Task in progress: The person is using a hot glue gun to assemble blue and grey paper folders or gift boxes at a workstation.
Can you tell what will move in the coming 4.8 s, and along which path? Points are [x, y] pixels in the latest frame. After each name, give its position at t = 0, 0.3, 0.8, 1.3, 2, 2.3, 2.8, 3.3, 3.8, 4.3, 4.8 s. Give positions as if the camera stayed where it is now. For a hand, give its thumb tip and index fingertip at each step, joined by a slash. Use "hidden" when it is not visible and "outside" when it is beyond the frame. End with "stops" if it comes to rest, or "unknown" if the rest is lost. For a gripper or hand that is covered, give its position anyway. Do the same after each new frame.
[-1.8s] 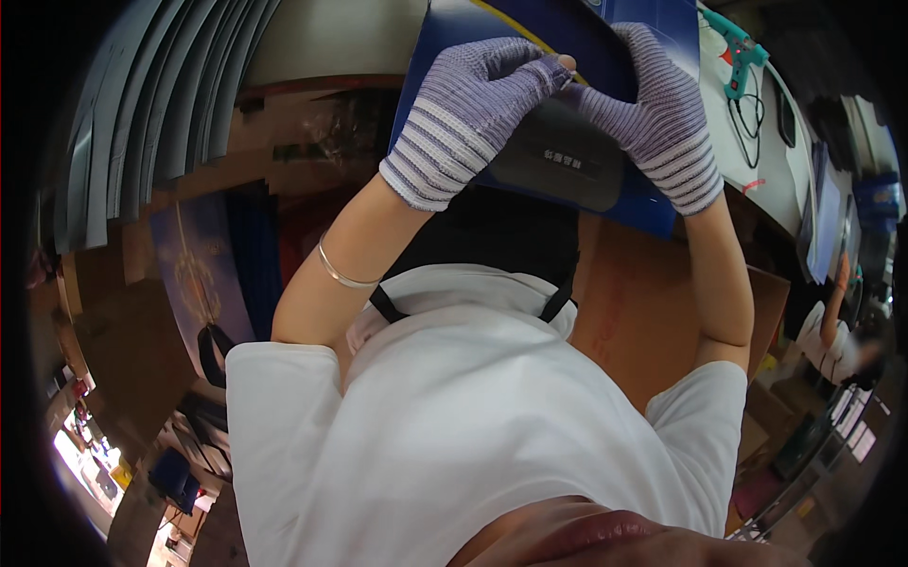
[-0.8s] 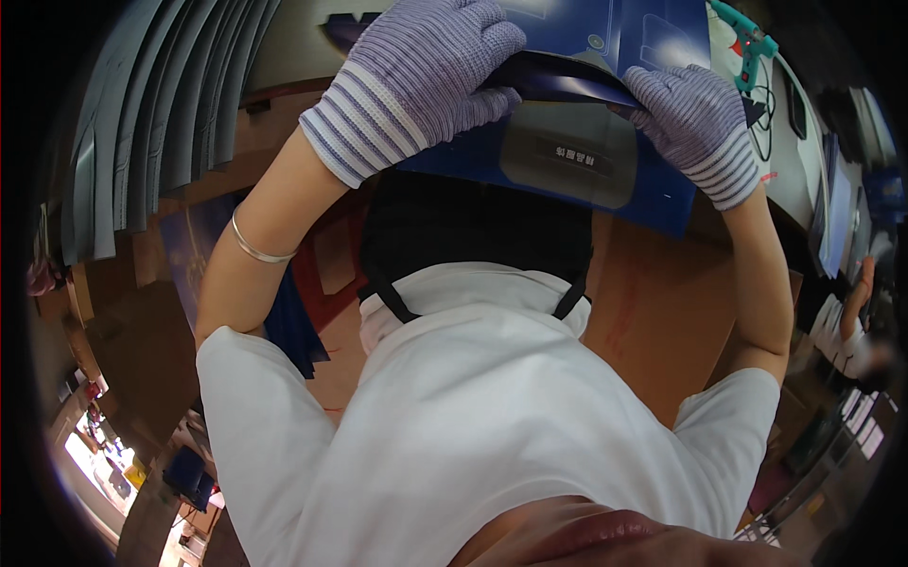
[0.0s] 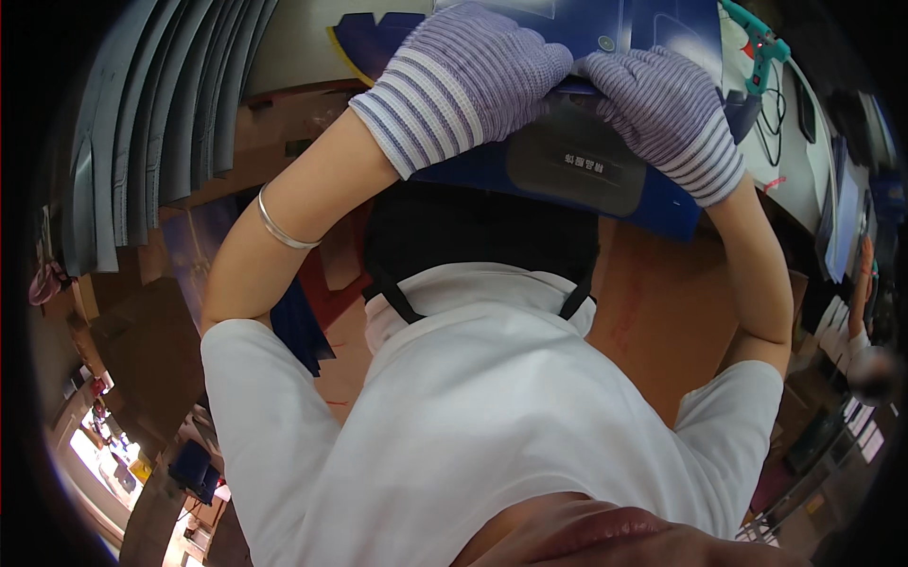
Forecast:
blue paper collar strip with yellow edge: [570, 82] [536, 70] [529, 70] [521, 66] [488, 62] [493, 63] [618, 91] [629, 89] [517, 53] [619, 48] [602, 57]
left hand: [528, 111]/[535, 65] [478, 69]/[490, 10] [495, 70]/[510, 12] [480, 89]/[499, 48] [437, 83]/[444, 38] [418, 59]/[426, 13] [403, 68]/[412, 42] [398, 64]/[413, 49] [333, 17]/outside [605, 63]/[607, 16] [588, 72]/[610, 27]
right hand: [591, 94]/[584, 62] [612, 85]/[610, 46] [563, 98]/[567, 34] [519, 87]/[526, 44] [483, 67]/[482, 19] [481, 85]/[473, 41] [449, 66]/[452, 25] [462, 79]/[477, 52] [558, 45]/outside [754, 98]/[746, 74] [708, 136]/[754, 90]

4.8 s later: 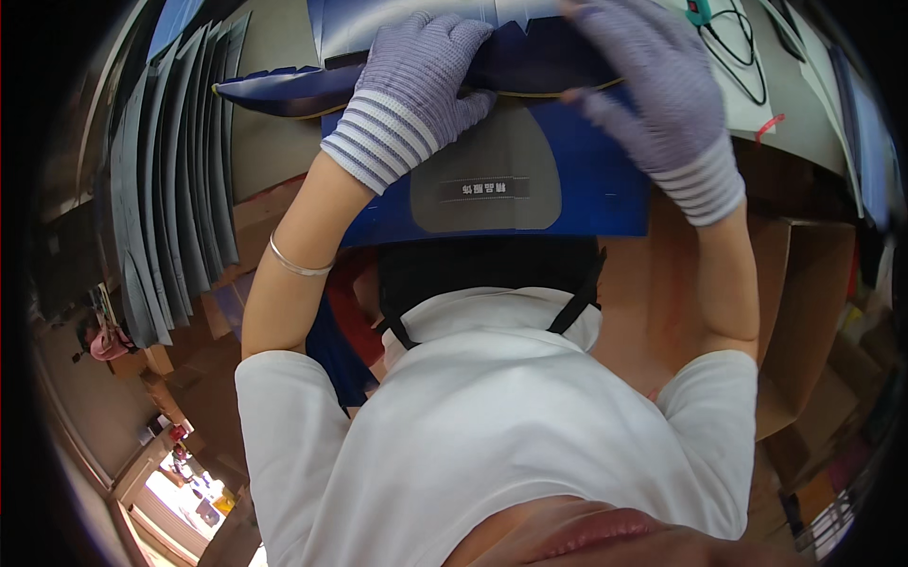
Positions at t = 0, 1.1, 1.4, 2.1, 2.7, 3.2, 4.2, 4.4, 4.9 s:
blue paper collar strip with yellow edge: [490, 65] [374, 100] [366, 103] [491, 91] [419, 92] [432, 84] [404, 88] [374, 109] outside
left hand: [483, 87]/[482, 31] [499, 95]/[492, 62] [497, 87]/[490, 56] [510, 104]/[514, 64] [539, 104]/[537, 67] [582, 89]/[580, 57] [548, 123]/[551, 103] [551, 149]/[548, 124] outside
right hand: [597, 106]/[620, 15] [535, 101]/[521, 59] [550, 100]/[529, 25] [584, 111]/[576, 68] [623, 99]/[616, 47] [656, 91]/[637, 33] [608, 118]/[599, 91] [598, 127]/[607, 100] [718, 39]/[707, 2]

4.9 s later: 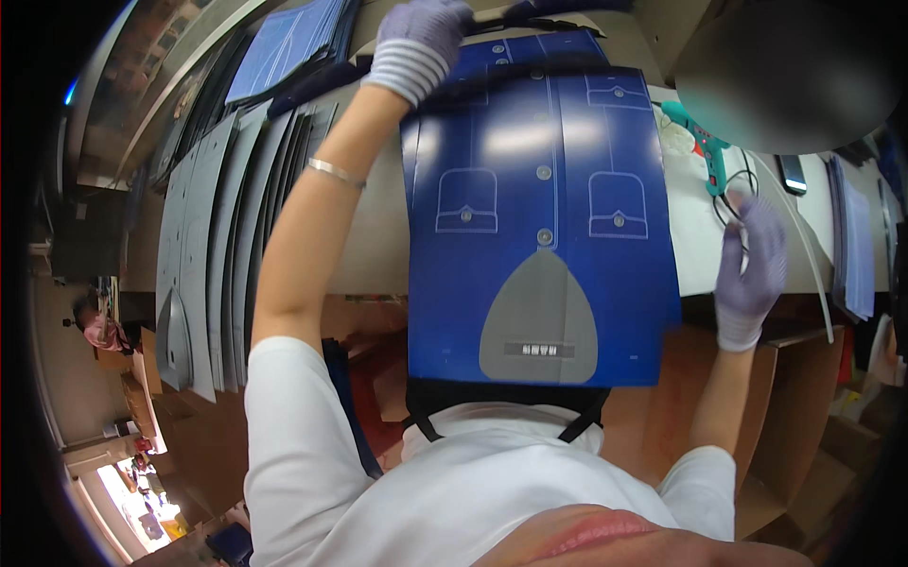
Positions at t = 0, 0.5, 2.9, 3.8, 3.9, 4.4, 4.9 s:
teal hot glue gun: [702, 137] [702, 137] [702, 137] [810, 176] [760, 249] [617, 298] [629, 307]
left hand: [461, 27]/[462, 24] [469, 16]/[465, 14] [497, 146]/[485, 146] [460, 261]/[469, 244] [478, 256]/[486, 238] [480, 264]/[486, 244] [478, 264]/[484, 244]
right hand: [732, 223]/[730, 195] [698, 263]/[692, 245] [577, 356]/[548, 345] [780, 184]/[776, 152] [718, 264]/[727, 244] [577, 318]/[600, 293] [593, 317]/[615, 301]

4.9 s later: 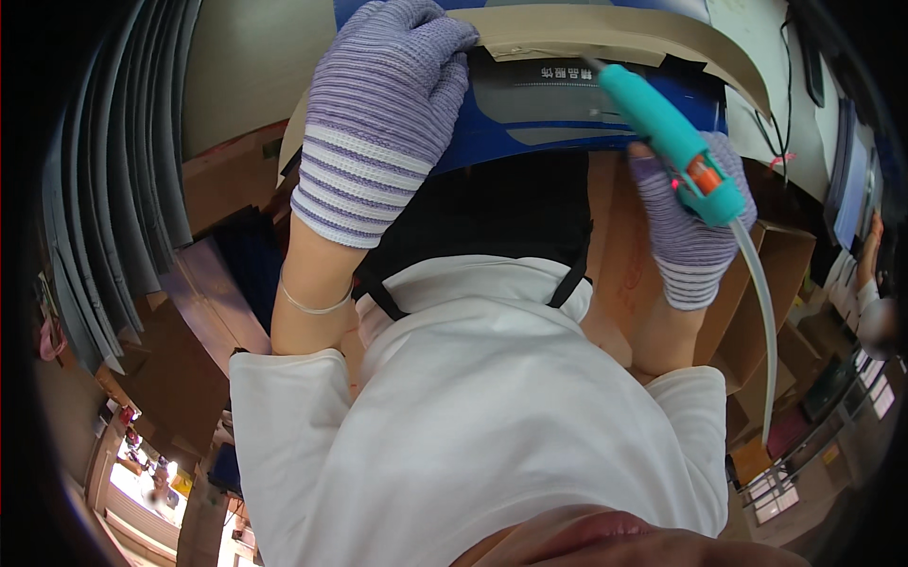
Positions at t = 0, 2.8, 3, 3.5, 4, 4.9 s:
teal hot glue gun: [672, 142] [812, 100] [779, 26] [778, 50] stops
blue paper collar strip with yellow edge: [553, 31] [512, 2] outside [414, 1] [500, 39] [463, 102]
blue shirt-printed paper sheet: [553, 74] [553, 74] [553, 74] [526, 30] [452, 23] [452, 23]
left hand: [455, 59]/[465, 31] [414, 47]/[425, 15] [399, 32]/[406, 4] [358, 7]/outside [368, 2]/outside [338, 130]/[375, 97]
right hand: [624, 146]/[655, 130] [784, 106]/[792, 88] [772, 40]/[784, 53] [688, 118]/[701, 96] [664, 57]/[667, 14] [618, 105]/[580, 78]

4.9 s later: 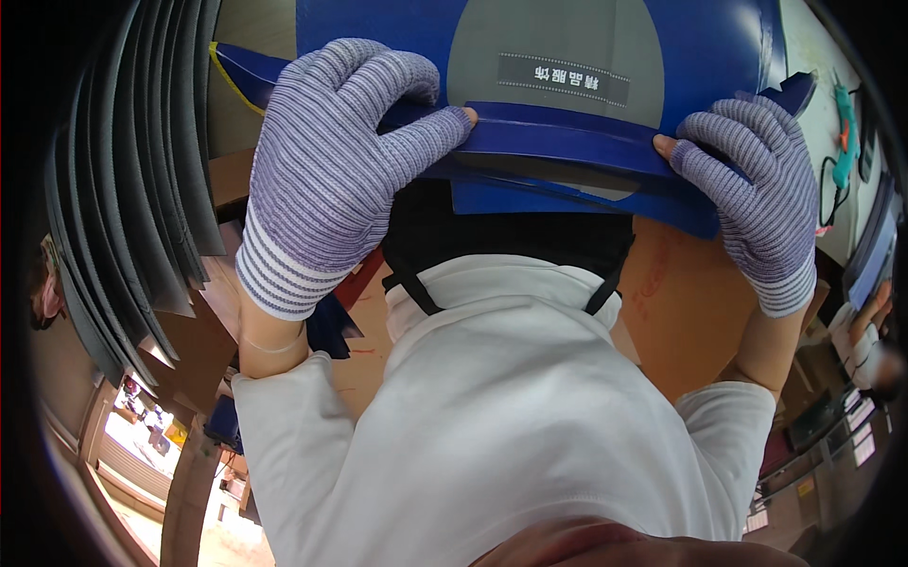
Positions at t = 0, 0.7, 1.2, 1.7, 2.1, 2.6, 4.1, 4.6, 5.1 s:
blue paper collar strip with yellow edge: [556, 139] [552, 137] [554, 130] [537, 137] [507, 121] [557, 171] [543, 141] [562, 154] [563, 186]
blue shirt-printed paper sheet: [556, 40] [556, 40] [556, 40] [556, 40] [556, 40] [565, 69] [554, 31] [572, 56] [563, 72]
left hand: [404, 140]/[455, 111] [403, 140]/[446, 111] [438, 150]/[468, 102] [437, 153]/[458, 103] [448, 158]/[458, 104] [439, 186]/[460, 137] outside outside [468, 73]/outside
right hand: [703, 173]/[676, 138] [667, 178]/[664, 135] [664, 168]/[648, 127] [649, 172]/[607, 137] [612, 157]/[554, 123] [699, 195]/[672, 175] [643, 9]/outside outside [668, 135]/[669, 82]

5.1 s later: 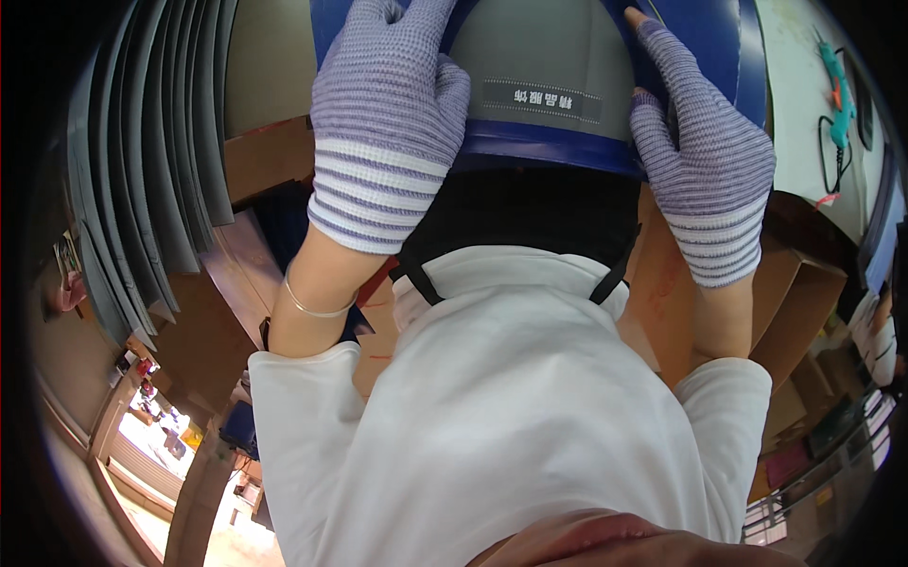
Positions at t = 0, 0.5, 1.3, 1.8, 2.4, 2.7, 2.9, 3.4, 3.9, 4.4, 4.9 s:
teal hot glue gun: [838, 92] [838, 92] hidden hidden [612, 66] [604, 126] [642, 33] [664, 25] [682, 11] [703, 8] [709, 14]
blue paper collar strip with yellow edge: [542, 146] [546, 158] [546, 149] [533, 153] [509, 151] [505, 160] [508, 150] [532, 150] [517, 142] [519, 139] [535, 142]
blue shirt-printed paper sheet: [542, 50] outside [585, 8] [569, 11] [555, 3] [563, 13] [558, 5] [570, 7] outside outside outside
left hand: [446, 50]/outside [475, 26]/[466, 5] [414, 9]/outside [431, 8]/outside [432, 6]/outside [444, 6]/outside [443, 1]/outside [420, 24]/outside outside [420, 30]/outside [429, 29]/outside

